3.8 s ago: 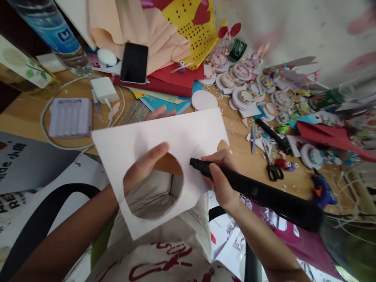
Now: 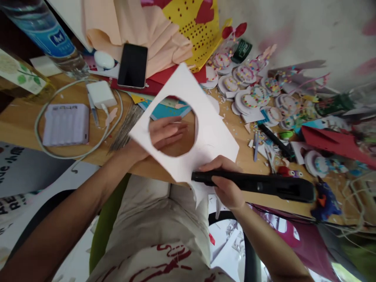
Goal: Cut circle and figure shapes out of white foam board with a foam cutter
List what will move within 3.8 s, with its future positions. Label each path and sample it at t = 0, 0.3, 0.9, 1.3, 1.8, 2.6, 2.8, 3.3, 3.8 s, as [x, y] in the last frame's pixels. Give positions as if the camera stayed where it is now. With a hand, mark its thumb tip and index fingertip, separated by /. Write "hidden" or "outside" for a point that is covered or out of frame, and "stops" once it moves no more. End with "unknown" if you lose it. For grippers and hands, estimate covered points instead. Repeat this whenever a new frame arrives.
white foam board with circular holes: [199, 145] [197, 143] [196, 132] [194, 136] [201, 153] [202, 156] [197, 160] [193, 159] [197, 147]
black utility knife: [253, 183] [236, 171] [222, 155] [227, 155] [243, 176] [251, 173] [244, 170] [235, 173] [223, 183]
left hand: [179, 128]/[184, 121] [151, 96]/[168, 108] [166, 92]/[173, 110] [165, 93]/[170, 110] [181, 146]/[182, 134] [182, 153]/[181, 154] [191, 186]/[188, 187] [185, 178]/[175, 192] [181, 177]/[173, 191]
right hand: [210, 176]/[201, 172] [195, 158]/[191, 156] [193, 150]/[190, 147] [198, 155]/[193, 152] [221, 170]/[216, 164] [225, 160]/[223, 156] [219, 156]/[217, 153] [203, 158]/[201, 153] [191, 169]/[191, 164]

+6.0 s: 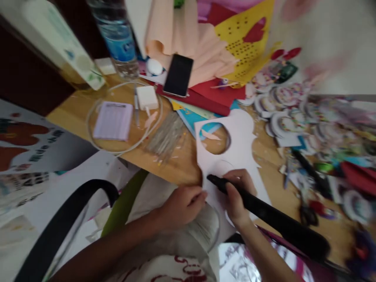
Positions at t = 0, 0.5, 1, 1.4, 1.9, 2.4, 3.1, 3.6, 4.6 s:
white foam board with circular holes: [226, 162] [228, 164] [236, 165] [247, 161] [245, 143] [244, 144] [246, 146] [246, 148] [259, 148]
black utility knife: [266, 213] [256, 205] [278, 208] [290, 220] [267, 169] [268, 168] [271, 165] [272, 165] [275, 163]
left hand: [208, 194]/[202, 209] [208, 193]/[204, 208] [217, 191]/[210, 207] [232, 107]/[240, 119] [230, 102]/[225, 115] [226, 104]/[224, 115] [227, 103]/[224, 116] [227, 103]/[224, 116] [231, 145]/[220, 146]
right hand: [227, 183]/[224, 182] [222, 179]/[223, 185] [237, 178]/[233, 179] [243, 181]/[246, 179] [239, 156]/[239, 156] [238, 158]/[238, 157] [239, 161]/[238, 159] [242, 167]/[241, 165] [246, 165]/[244, 163]

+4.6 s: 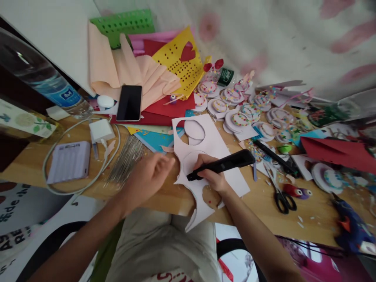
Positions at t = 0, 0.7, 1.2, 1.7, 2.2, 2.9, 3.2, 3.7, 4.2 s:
white foam board with circular holes: [207, 154] [201, 168] [200, 171] [194, 172] [191, 173] [194, 165] [194, 166] [196, 165] [197, 165]
black utility knife: [222, 165] [238, 167] [235, 170] [231, 178] [222, 182] [225, 186] [223, 187] [222, 200] [217, 201]
left hand: [177, 160]/[172, 162] [180, 181]/[175, 195] [183, 181]/[177, 173] [174, 199]/[186, 197] [172, 188]/[172, 199] [179, 187]/[176, 200] [177, 191]/[164, 201] stops
right hand: [200, 174]/[197, 172] [226, 164]/[224, 165] [214, 163]/[213, 160] [206, 163]/[207, 159] [193, 170]/[197, 170] [192, 173]/[196, 171] [190, 173]/[194, 172] [189, 180]/[191, 178] [185, 180]/[187, 180]

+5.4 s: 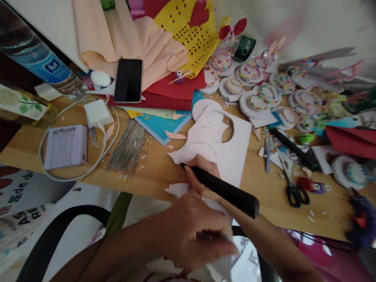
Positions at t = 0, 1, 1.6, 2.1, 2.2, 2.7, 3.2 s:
white foam board with circular holes: [214, 153] [214, 153] [214, 153] [231, 169] [227, 171] [222, 167] [213, 167]
black utility knife: [220, 186] [240, 169] [249, 168] [297, 158] [284, 158] [269, 153] [248, 154]
pointed white foam scrap: [226, 259] [151, 152] hidden hidden hidden [182, 146] [182, 146]
small white foam sliver: hidden hidden hidden hidden hidden [198, 163] [164, 182]
left hand: [213, 227]/[200, 237] [146, 153]/[147, 139] [176, 151]/[181, 143] [237, 172]/[218, 170] [224, 176]/[204, 173] [206, 164]/[192, 169] [167, 198]/[163, 199]
right hand: [188, 171]/[192, 172] [211, 157]/[217, 161] [226, 156]/[227, 158] [277, 138]/[270, 145] [268, 131]/[262, 137] [253, 127]/[252, 127] [231, 132]/[234, 127]

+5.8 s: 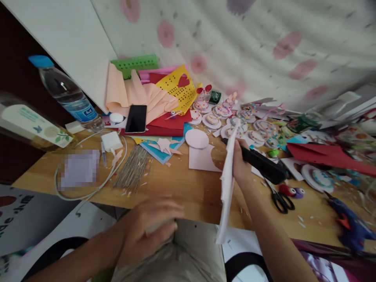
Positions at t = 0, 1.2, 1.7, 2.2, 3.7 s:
white foam board with circular holes: hidden [199, 157] [183, 167] [191, 165] [191, 172]
black utility knife: hidden [313, 177] [343, 214] hidden hidden
left hand: [174, 230]/[185, 219] [181, 190]/[181, 179] [196, 204]/[193, 203] [192, 198]/[192, 194] [184, 212]/[180, 186]

